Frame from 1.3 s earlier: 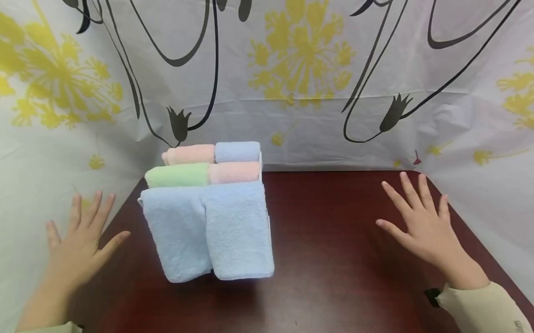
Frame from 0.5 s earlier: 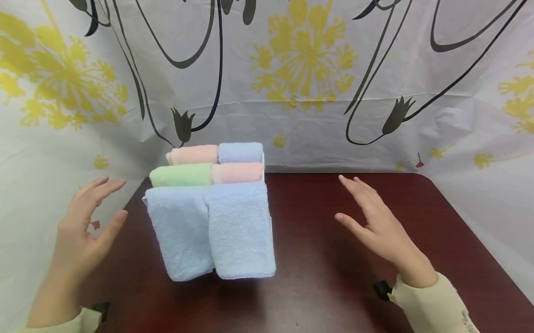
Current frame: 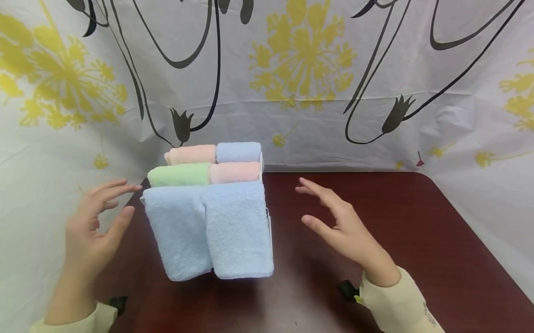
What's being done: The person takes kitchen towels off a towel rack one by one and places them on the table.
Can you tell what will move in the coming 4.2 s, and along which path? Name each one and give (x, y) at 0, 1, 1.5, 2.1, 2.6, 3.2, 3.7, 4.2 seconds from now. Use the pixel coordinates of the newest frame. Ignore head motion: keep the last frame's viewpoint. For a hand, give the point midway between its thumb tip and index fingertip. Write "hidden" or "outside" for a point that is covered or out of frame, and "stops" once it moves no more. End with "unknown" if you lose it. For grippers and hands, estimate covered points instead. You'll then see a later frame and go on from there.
light blue towel: (239, 230) (239, 230) (239, 230) (239, 230) (234, 210) (239, 185) (257, 167) (272, 159)
left hand: (137, 197) (148, 200) (148, 200) (148, 199) (149, 197) stops
right hand: (307, 200) (259, 206) (249, 205) (250, 205) (252, 194) (263, 175) (283, 160) (302, 156)

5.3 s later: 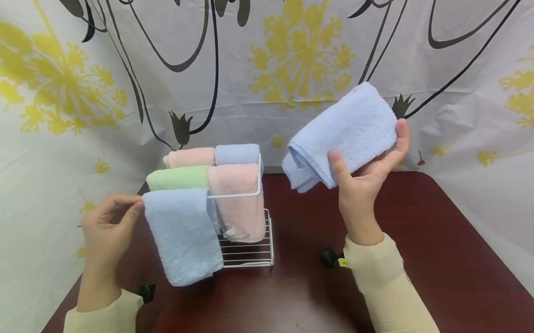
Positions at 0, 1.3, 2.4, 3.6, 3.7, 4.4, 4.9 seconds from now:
light blue towel: (341, 137) (306, 179) (295, 196) stops
right hand: (371, 137) (320, 163) (304, 179) (310, 183) (311, 183) (325, 184) (321, 182)

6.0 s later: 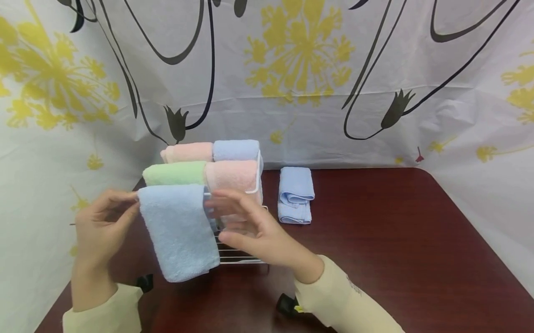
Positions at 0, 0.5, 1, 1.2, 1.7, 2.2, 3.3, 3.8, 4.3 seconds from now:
light blue towel: (179, 231) (179, 231) (175, 233) (177, 233) (184, 230) (211, 225) (228, 197) (236, 186) (249, 173)
right hand: (219, 212) (192, 213) (176, 207) (178, 207) (193, 206) (219, 205) (249, 178) (260, 166) (278, 153)

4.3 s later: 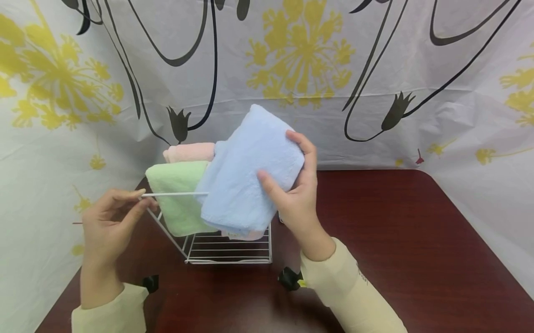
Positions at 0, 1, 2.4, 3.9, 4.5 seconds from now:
light blue towel: (250, 173) (281, 154) (330, 171) (338, 195) (334, 195)
right hand: (279, 153) (319, 140) (359, 152) (343, 174) (337, 176)

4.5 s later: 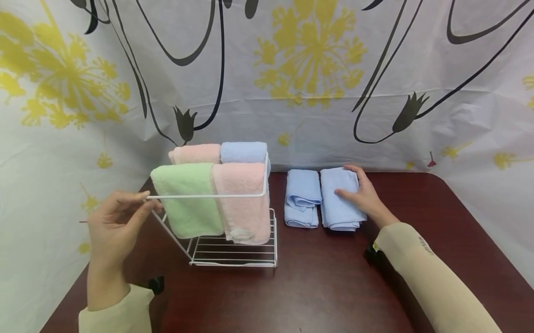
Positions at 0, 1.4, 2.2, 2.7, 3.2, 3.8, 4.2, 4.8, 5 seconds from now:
right hand: (345, 178) (349, 181) (357, 191) (366, 198) (363, 195) (340, 186) (320, 176) (280, 160) (262, 158)

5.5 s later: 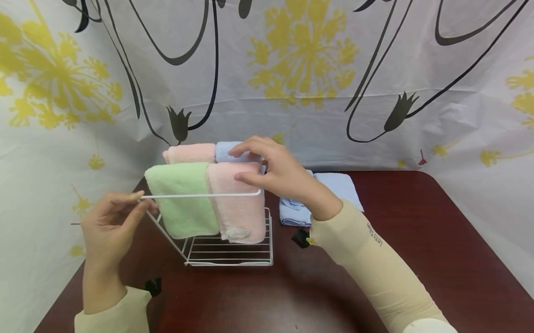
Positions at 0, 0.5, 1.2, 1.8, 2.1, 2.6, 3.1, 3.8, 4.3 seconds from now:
pink towel with white tag: (238, 202) (239, 202) (240, 200) (239, 195) (236, 194) (236, 189) (238, 176) (247, 160) (255, 152)
right hand: (238, 167) (239, 173) (240, 168) (240, 162) (242, 161) (248, 155) (260, 143) (284, 131) (298, 128)

